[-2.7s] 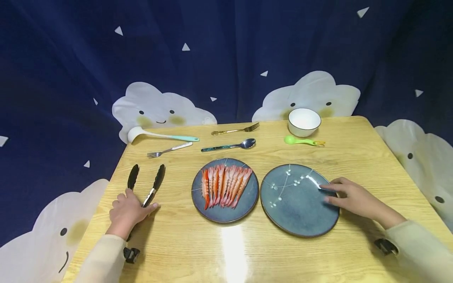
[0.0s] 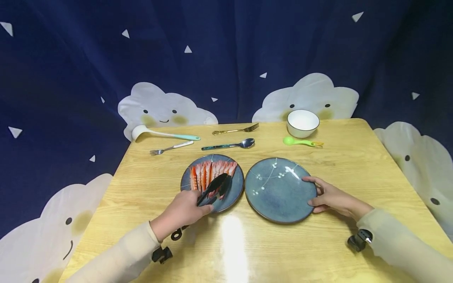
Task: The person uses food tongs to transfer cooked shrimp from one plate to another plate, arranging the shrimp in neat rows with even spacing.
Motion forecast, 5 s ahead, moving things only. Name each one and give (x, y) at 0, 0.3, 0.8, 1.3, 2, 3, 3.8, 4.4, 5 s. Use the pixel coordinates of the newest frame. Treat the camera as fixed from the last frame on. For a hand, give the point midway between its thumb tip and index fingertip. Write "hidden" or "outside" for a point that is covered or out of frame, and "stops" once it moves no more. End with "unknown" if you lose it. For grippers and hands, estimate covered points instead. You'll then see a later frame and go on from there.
black-tipped metal food tongs: (203, 198) (203, 199) (211, 194) (234, 189) (233, 189) (200, 192) (209, 189) (209, 191) (202, 198)
cooked orange shrimp: (229, 178) (230, 177) (237, 172) (264, 177) stops
cooked orange shrimp: (225, 173) (225, 173) (225, 173) (225, 173) (225, 173) (225, 173) (225, 173) (236, 175) (233, 173)
left hand: (210, 206) (209, 208) (216, 201) (240, 193) (234, 196) (203, 194) (213, 193) (213, 197) (200, 208)

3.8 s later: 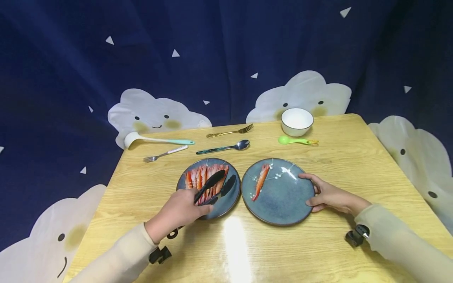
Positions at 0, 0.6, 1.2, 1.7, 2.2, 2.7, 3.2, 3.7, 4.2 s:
black-tipped metal food tongs: (202, 197) (202, 200) (195, 209) (195, 210) (190, 212) (192, 215) (194, 216) (197, 210) (196, 207)
cooked orange shrimp: (222, 182) (227, 185) (225, 182) (225, 182) (224, 183) (228, 181) (235, 187) (236, 186) (235, 182)
left hand: (208, 199) (209, 203) (196, 216) (200, 211) (189, 218) (198, 220) (200, 223) (195, 218) (196, 214)

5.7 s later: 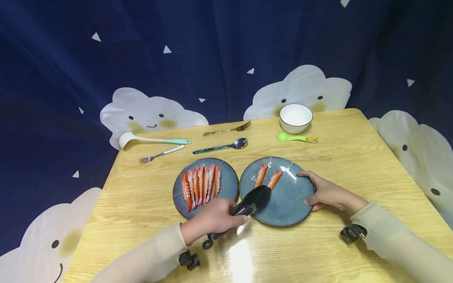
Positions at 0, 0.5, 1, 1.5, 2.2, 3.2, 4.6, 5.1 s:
black-tipped metal food tongs: (241, 211) (241, 206) (236, 205) (230, 202) (201, 207) (198, 207) (197, 209) (200, 207)
left hand: (245, 218) (244, 211) (241, 211) (235, 205) (202, 213) (202, 216) (197, 217) (202, 216)

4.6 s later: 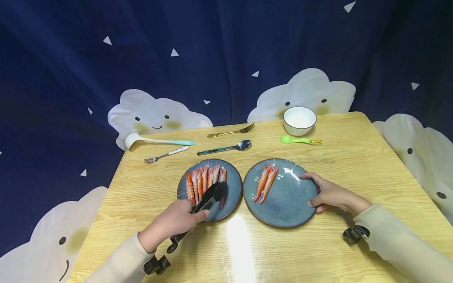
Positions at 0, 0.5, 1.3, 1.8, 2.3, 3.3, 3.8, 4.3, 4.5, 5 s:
black-tipped metal food tongs: (201, 208) (204, 206) (244, 201) (246, 197) (245, 198) (205, 189) (193, 202) (195, 205) stops
cooked orange shrimp: (223, 186) (227, 182) (276, 182) (278, 180) (278, 180) (272, 180) stops
left hand: (201, 216) (205, 215) (250, 208) (252, 205) (251, 206) (212, 196) (197, 206) (200, 209) stops

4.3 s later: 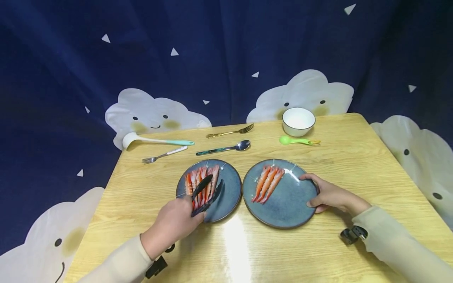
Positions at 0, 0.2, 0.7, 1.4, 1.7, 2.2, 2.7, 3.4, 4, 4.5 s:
black-tipped metal food tongs: (195, 205) (197, 205) (198, 204) (244, 201) (252, 199) (248, 198) (247, 198) (187, 204) (191, 209) (192, 206)
cooked orange shrimp: (214, 184) (216, 183) (220, 182) (275, 185) (282, 188) stops
left hand: (201, 210) (203, 212) (203, 210) (249, 208) (255, 207) (255, 204) (253, 203) (196, 203) (196, 215) (197, 216)

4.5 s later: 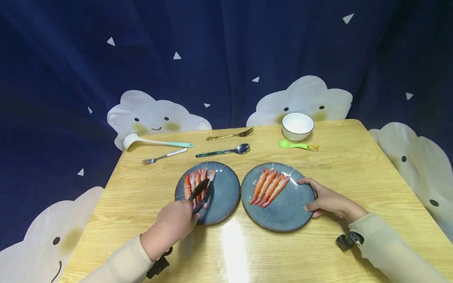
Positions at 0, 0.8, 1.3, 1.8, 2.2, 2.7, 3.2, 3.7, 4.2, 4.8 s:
black-tipped metal food tongs: (191, 207) (192, 210) (197, 207) (227, 203) (254, 202) (252, 201) (249, 198) (204, 193) (180, 204) (186, 206)
cooked orange shrimp: (208, 188) (218, 190) (225, 186) (258, 185) (282, 193) (282, 191) (282, 196) stops
cooked orange shrimp: (203, 182) (203, 182) (203, 182) (203, 182) (203, 182) (203, 182) (203, 182) (203, 182) (203, 182) (217, 186)
left hand: (196, 217) (197, 218) (201, 214) (233, 211) (256, 214) (256, 209) (255, 203) (212, 195) (188, 211) (194, 207)

